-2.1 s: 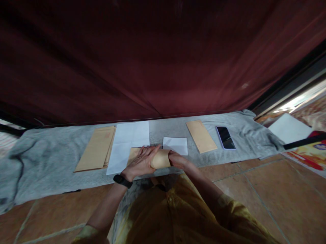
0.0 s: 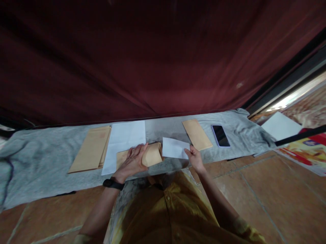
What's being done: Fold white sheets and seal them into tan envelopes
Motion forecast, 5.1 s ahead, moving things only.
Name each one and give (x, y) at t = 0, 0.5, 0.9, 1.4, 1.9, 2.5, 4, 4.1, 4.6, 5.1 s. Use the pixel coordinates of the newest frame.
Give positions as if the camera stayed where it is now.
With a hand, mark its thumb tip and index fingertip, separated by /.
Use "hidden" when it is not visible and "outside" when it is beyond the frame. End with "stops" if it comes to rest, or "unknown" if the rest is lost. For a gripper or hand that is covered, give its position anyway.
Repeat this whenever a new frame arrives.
tan envelope: (140, 157) (140, 158) (140, 157) (144, 156) (146, 156) (146, 155) (149, 149) (156, 139) (164, 134) (165, 136)
folded white sheet: (176, 148) (173, 152) (171, 152) (169, 152) (169, 153) hidden hidden hidden hidden hidden
left hand: (145, 168)/(147, 145) (146, 167)/(147, 144) (145, 167)/(149, 145) (150, 167)/(153, 144) (151, 167)/(155, 144) (151, 167)/(156, 144) (151, 160)/(157, 142) (152, 154)/(156, 138) (170, 154)/(165, 145) (166, 152)/(161, 144)
right hand: (185, 150)/(184, 151) (182, 152)/(180, 153) (180, 151)/(179, 153) (171, 153)/(168, 152) (169, 152)/(167, 154) (168, 154)/(165, 154) (168, 153)/(168, 152) (170, 150)/(170, 148) (172, 148)/(174, 148) (171, 149)/(171, 152)

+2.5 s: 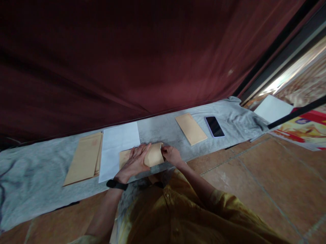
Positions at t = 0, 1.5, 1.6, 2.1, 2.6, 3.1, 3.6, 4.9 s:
tan envelope: (142, 157) (143, 151) (149, 139) (157, 133) stops
left hand: (148, 167)/(150, 145) (147, 161)/(151, 142) (147, 155)/(148, 138) (165, 152)/(159, 144) (161, 151)/(155, 144) (159, 152)/(154, 145) (157, 153)/(153, 145) (159, 153)/(160, 149)
right hand: (164, 153)/(161, 153) (164, 151)/(163, 151) (165, 148)/(165, 146) (166, 146)/(168, 145) (166, 147)/(167, 150) (170, 148)/(167, 144) (167, 149)/(164, 145) (167, 151)/(164, 148)

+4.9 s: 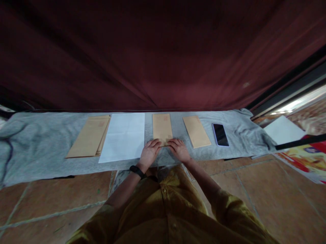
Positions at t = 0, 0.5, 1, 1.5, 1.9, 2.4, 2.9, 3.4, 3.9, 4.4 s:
left hand: (160, 148)/(162, 144) (159, 145)/(161, 144) (167, 155)/(168, 146) (164, 156)/(166, 146) (162, 156)/(161, 144) (167, 148)/(168, 139) (164, 140)/(162, 131) (159, 141)/(154, 132) (166, 155)/(166, 145) (160, 155)/(159, 145)
right hand: (169, 147)/(167, 144) (169, 144)/(168, 144) (170, 144)/(169, 143) (160, 153)/(160, 143) (164, 154)/(165, 143) (168, 153)/(168, 143) (168, 153)/(168, 143) (168, 153)/(170, 142) (170, 152)/(170, 142) (166, 155)/(166, 145)

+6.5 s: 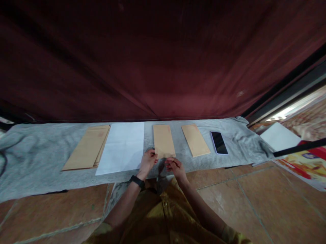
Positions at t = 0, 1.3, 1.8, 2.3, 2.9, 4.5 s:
left hand: (158, 154)/(158, 154) (168, 168)/(167, 155) (169, 168)/(168, 157) (170, 168)/(168, 155) (168, 170)/(162, 156) (163, 170)/(157, 157)
right hand: (170, 160)/(166, 160) (171, 162)/(169, 154) (168, 153)/(166, 146) (166, 146)/(165, 139) (170, 148)/(170, 141) (173, 154)/(172, 148)

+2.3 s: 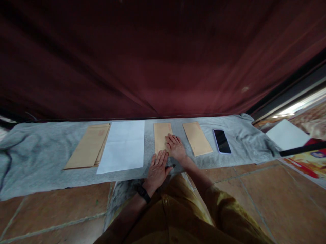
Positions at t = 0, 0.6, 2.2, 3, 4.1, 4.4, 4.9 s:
left hand: (171, 167)/(169, 154) (169, 169)/(163, 155) (164, 169)/(158, 156) (165, 169)/(159, 156) (169, 157)/(168, 153) (169, 157)/(167, 154) (172, 161)/(167, 152)
right hand: (167, 145)/(166, 138) (171, 147)/(171, 139) (175, 153)/(174, 147) (171, 151)/(172, 151) (172, 165)/(166, 155) (170, 165)/(170, 153) (172, 164)/(173, 152)

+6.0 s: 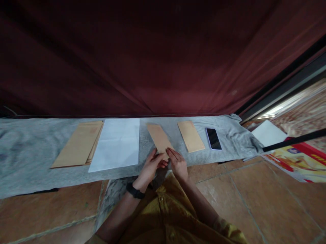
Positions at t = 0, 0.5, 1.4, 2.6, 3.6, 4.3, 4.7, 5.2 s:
tan envelope: (160, 140) (192, 130) (192, 134) stops
left hand: (166, 154)/(164, 149) (161, 157)/(161, 156) (163, 160)/(162, 158) (165, 165)/(169, 164) (188, 151)/(190, 147) (188, 153)/(189, 152) stops
right hand: (172, 159)/(166, 150) (197, 144)/(200, 150) (196, 146)/(200, 151) (196, 148)/(196, 148) (205, 146)/(202, 142) (203, 148)/(201, 143) stops

